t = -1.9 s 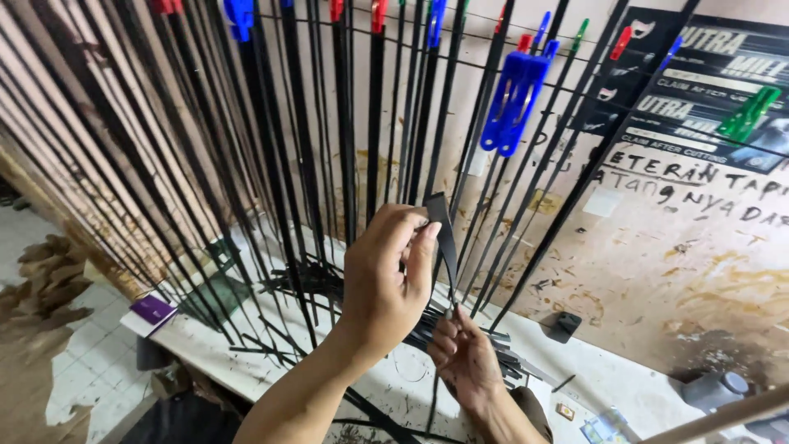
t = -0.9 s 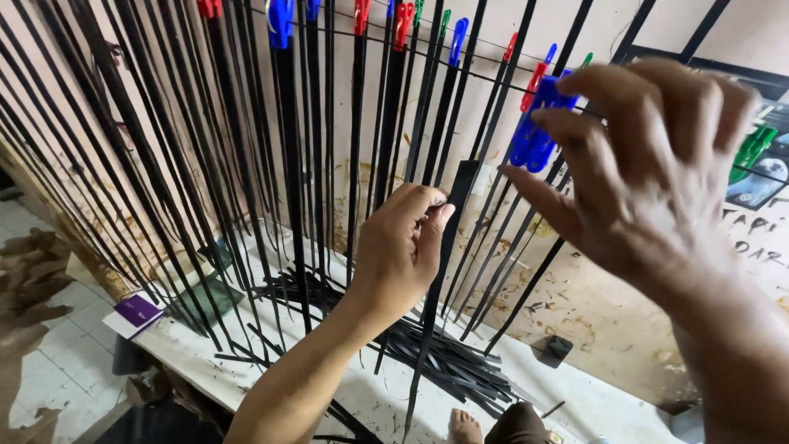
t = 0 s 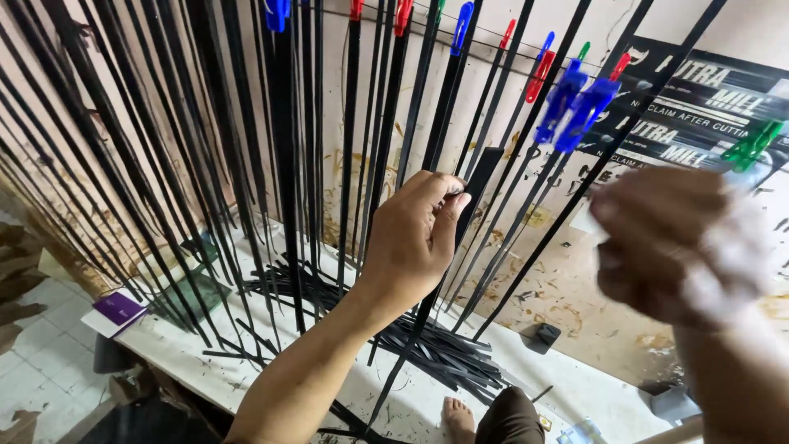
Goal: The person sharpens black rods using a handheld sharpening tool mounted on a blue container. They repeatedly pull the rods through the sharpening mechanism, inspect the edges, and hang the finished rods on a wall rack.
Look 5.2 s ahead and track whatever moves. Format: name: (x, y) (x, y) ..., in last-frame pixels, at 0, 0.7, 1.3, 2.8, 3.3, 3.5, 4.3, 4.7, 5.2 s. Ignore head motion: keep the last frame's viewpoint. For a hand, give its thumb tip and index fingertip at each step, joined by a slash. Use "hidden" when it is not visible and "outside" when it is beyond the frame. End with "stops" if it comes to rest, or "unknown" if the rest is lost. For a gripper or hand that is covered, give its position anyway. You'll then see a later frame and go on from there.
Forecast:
long black strip: (429, 302) (462, 254) (472, 214) (463, 217) (456, 213) (456, 215) (460, 251) (457, 286) (457, 286)
red clothespin: (540, 76) (531, 72) (542, 53) (523, 59) (517, 57) (520, 58) (523, 58) (523, 58) hidden
left hand: (459, 199)/(463, 190) (488, 159)/(486, 153) (497, 125)/(499, 133) (481, 120)/(488, 127) (487, 118)/(487, 96) (489, 124)/(490, 100) (520, 158)/(514, 102) (547, 190)/(550, 169) (508, 316)/(510, 294)
right hand: (600, 218)/(599, 198) (516, 86)/(532, 57) (561, 26)/(543, 39) (526, 32)/(532, 23) (525, 29)/(533, 36) (524, 29)/(531, 31) (584, 82)/(587, 79) (620, 79)/(625, 72) (601, 256)/(602, 263)

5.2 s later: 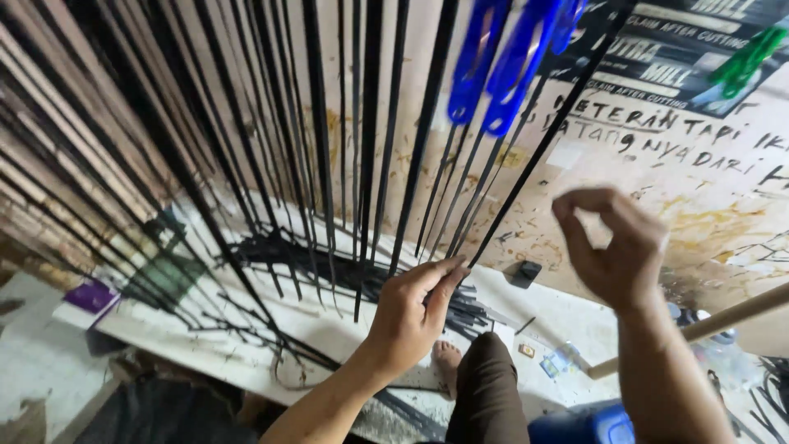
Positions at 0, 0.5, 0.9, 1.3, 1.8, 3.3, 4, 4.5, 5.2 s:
long black strip: hidden (334, 361) (334, 361) (334, 361) (334, 361) (334, 361) (332, 357) (334, 355) (364, 380)
left hand: (460, 282)/(463, 256) (440, 347)/(444, 339) (428, 349)/(436, 337) (419, 393)/(423, 381) outside outside (421, 426)/(418, 425) (429, 424)/(427, 422) (443, 407)/(444, 394)
right hand: (562, 203)/(562, 212) (508, 336)/(528, 370) (499, 352)/(505, 372) (477, 400)/(478, 400) outside (435, 421)/(435, 417) (408, 409)/(407, 400) (406, 405)/(407, 393) (443, 407)/(444, 401)

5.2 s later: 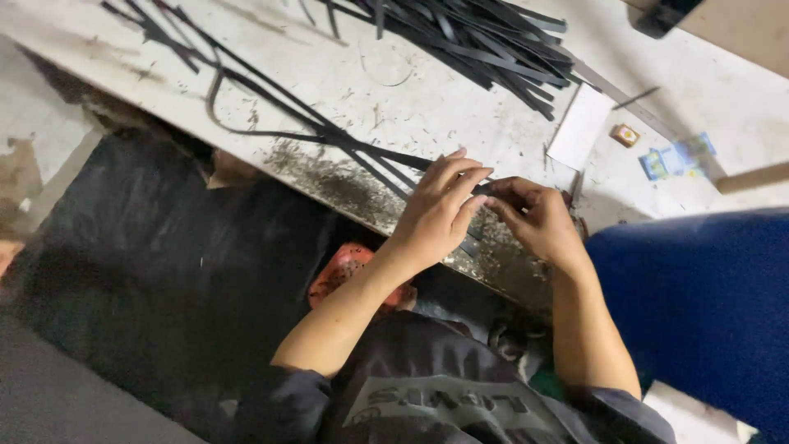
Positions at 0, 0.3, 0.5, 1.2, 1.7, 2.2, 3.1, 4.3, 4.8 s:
long black strip: (339, 136) (391, 157) (406, 159) (557, 219) (637, 225) (744, 189) outside outside outside
left hand: (483, 195)/(490, 172) (542, 224)/(547, 215) (587, 246)/(589, 244) (780, 307)/outside outside outside outside outside outside
right hand: (482, 198)/(485, 190) (591, 251)/(603, 248) (625, 285)/(647, 290) outside outside outside outside outside outside

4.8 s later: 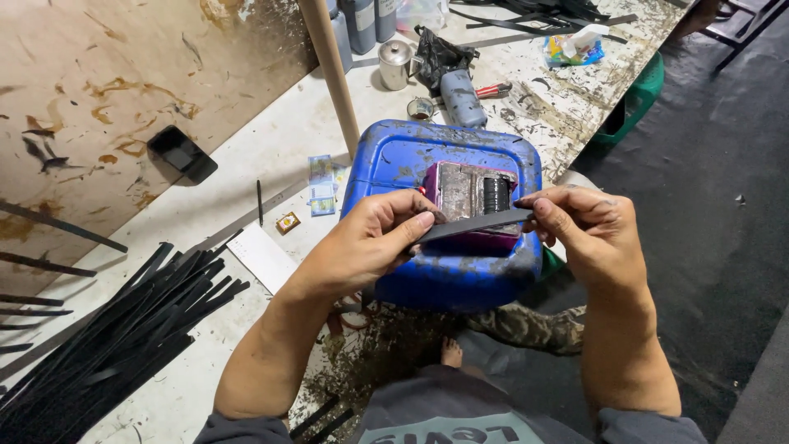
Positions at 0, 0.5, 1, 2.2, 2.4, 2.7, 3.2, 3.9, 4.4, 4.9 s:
long black strip: (417, 241) (440, 272) (461, 331) (465, 282) (467, 273) (474, 265) (463, 215) (442, 195) (463, 195) (455, 194)
left hand: (433, 215)/(439, 228) (457, 212)/(479, 210) (396, 214)/(419, 187) (449, 293)/(449, 267) (438, 272)/(434, 264) (462, 270)/(459, 261) (442, 224)/(439, 204) (432, 206)/(432, 181) (457, 202)/(458, 189) (443, 199)/(450, 188)
right hand: (538, 203)/(526, 202) (579, 208)/(522, 212) (482, 301)/(460, 323) (537, 304)/(541, 295) (544, 295)/(542, 282) (512, 283)/(511, 270) (548, 234)/(554, 225) (527, 206)/(529, 195) (506, 197)/(499, 190) (500, 193)/(500, 193)

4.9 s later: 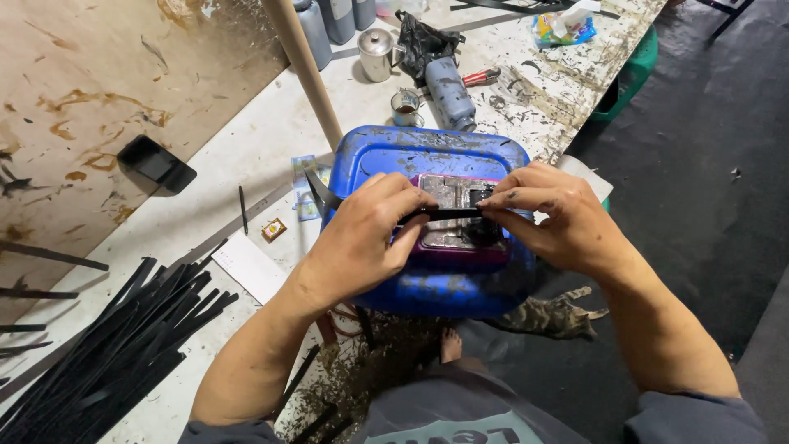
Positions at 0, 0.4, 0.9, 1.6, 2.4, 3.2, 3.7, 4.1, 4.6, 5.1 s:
long black strip: (438, 213) (438, 210) (448, 210) (475, 210) (480, 215) (484, 217) (483, 219) (486, 217) stops
left hand: (425, 221)/(432, 209) (418, 215)/(426, 208) (432, 213)/(437, 216) (458, 217)/(471, 216) (470, 219)/(467, 222) (462, 214)/(465, 221) stops
right hand: (486, 209)/(487, 210) (481, 206)/(483, 208) (495, 205)/(503, 213) (499, 212)/(496, 210) (511, 216)/(508, 218) (530, 216)/(529, 221) (537, 217)/(535, 223) (540, 227)/(549, 230) stops

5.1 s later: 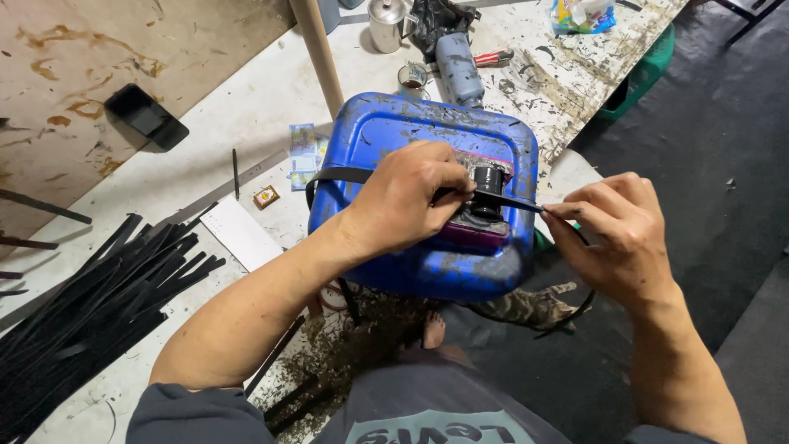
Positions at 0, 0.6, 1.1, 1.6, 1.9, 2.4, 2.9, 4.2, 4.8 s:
long black strip: (491, 196) (494, 194) (494, 190) (494, 188) (493, 187) (492, 186) (491, 183) (498, 178) (507, 180)
left hand: (462, 195)/(462, 196) (466, 191)/(465, 193) (463, 190)/(466, 188) (465, 185)/(466, 186) (466, 184)/(464, 186) (461, 183)/(464, 186) (467, 185)/(463, 182) (466, 173)/(475, 173) (463, 169)/(471, 167)
right hand: (543, 210)/(551, 215) (538, 207)/(544, 210) (533, 206)/(540, 206) (525, 201)/(532, 198) (531, 194)/(537, 201) (537, 193)/(548, 204) (527, 190)/(543, 200) (530, 188)/(539, 197) (542, 189)/(557, 206)

